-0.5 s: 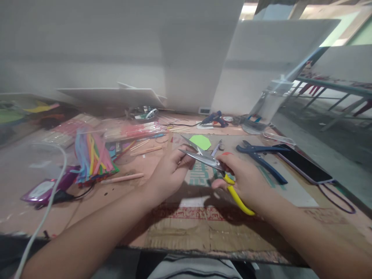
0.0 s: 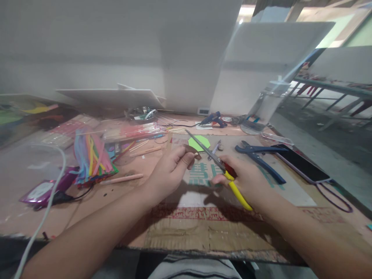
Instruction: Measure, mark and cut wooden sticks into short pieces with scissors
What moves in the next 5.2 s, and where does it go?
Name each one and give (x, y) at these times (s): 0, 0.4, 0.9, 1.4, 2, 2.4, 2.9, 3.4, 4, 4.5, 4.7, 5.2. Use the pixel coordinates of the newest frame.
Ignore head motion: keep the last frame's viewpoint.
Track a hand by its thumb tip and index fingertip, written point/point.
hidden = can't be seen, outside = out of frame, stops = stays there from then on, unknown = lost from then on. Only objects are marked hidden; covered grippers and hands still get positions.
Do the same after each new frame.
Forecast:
scissors with red and yellow handles: (223, 168) (222, 166) (221, 169) (223, 167) (222, 169) (229, 159) (213, 175) (209, 178) stops
thin wooden stick: (192, 157) hidden hidden hidden hidden (191, 147) (193, 164) (201, 161) (202, 150) (210, 158) stops
pale purple pen: (216, 148) (216, 148) (216, 148) (216, 148) (216, 148) (216, 148) (216, 148) (216, 148) (216, 148) (216, 148) (223, 138) (226, 133)
left hand: (193, 152)/(194, 164) (194, 152)/(194, 161) (192, 157)/(193, 167) (196, 154)/(198, 158) (197, 155)/(195, 160) (189, 148)/(194, 146) (186, 140)/(182, 133) (185, 138)/(179, 141) (191, 151)/(190, 149) (197, 163)/(196, 165) (197, 165)/(195, 167) (194, 159)/(191, 164)
right hand: (211, 176)/(216, 165) (210, 177)/(214, 160) (210, 179)/(217, 170) (211, 178)/(216, 159) (211, 184)/(215, 167) (219, 164)/(222, 158) (217, 182)/(206, 167) (216, 179)/(207, 167) (223, 147)/(218, 149) (228, 154)/(220, 155) (234, 154)/(221, 152) (235, 145)/(237, 146)

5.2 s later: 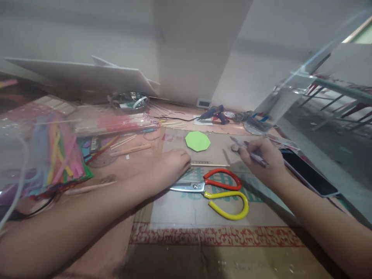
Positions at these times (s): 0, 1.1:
thin wooden stick: (208, 165) (201, 160)
pale purple pen: (251, 154) (221, 141)
left hand: (189, 163)/(186, 169) (183, 187)/(196, 175)
right hand: (240, 149)/(241, 150) (219, 160)/(214, 160)

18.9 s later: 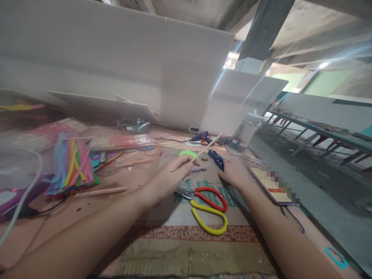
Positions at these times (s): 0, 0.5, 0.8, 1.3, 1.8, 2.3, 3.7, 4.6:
scissors with red and yellow handles: (196, 200) (196, 200) (196, 200) (195, 200) (195, 200) (195, 200) (219, 168) (207, 185)
thin wooden stick: (205, 150) (197, 151) (196, 151) (192, 142) (193, 149) (196, 151) (161, 140) (189, 155)
dark blue cutting pliers: (220, 162) (223, 155) (224, 159) (227, 167) (226, 170) (226, 164) (229, 173) (229, 173)
left hand: (193, 163)/(198, 166) (195, 161)/(198, 162) (192, 157)/(194, 165) (184, 151)/(187, 158) (189, 162)/(195, 155) (190, 162)/(198, 153) (165, 142)/(168, 132) (188, 164)/(186, 128)
right hand: (218, 169)/(221, 164) (221, 163)/(225, 150) unknown

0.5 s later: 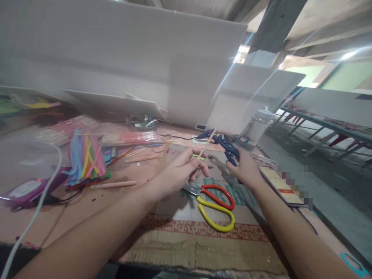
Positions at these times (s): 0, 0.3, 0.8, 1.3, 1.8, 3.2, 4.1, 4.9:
scissors with red and yellow handles: (202, 197) (202, 197) (203, 196) (202, 196) (202, 196) (227, 165) (215, 182) (214, 184)
thin wooden stick: (205, 147) (204, 148) (199, 139) (200, 146) (204, 148) (168, 137) (197, 152) (199, 158)
dark blue cutting pliers: (231, 153) (232, 157) (235, 165) (234, 168) (233, 162) (239, 170) stops
left hand: (203, 157)/(206, 158) (200, 154)/(201, 162) (191, 147)/(195, 154) (196, 159)/(203, 151) (198, 158)/(206, 150) (173, 139)/(175, 128) (196, 161)/(194, 125) (201, 168)/(198, 150)

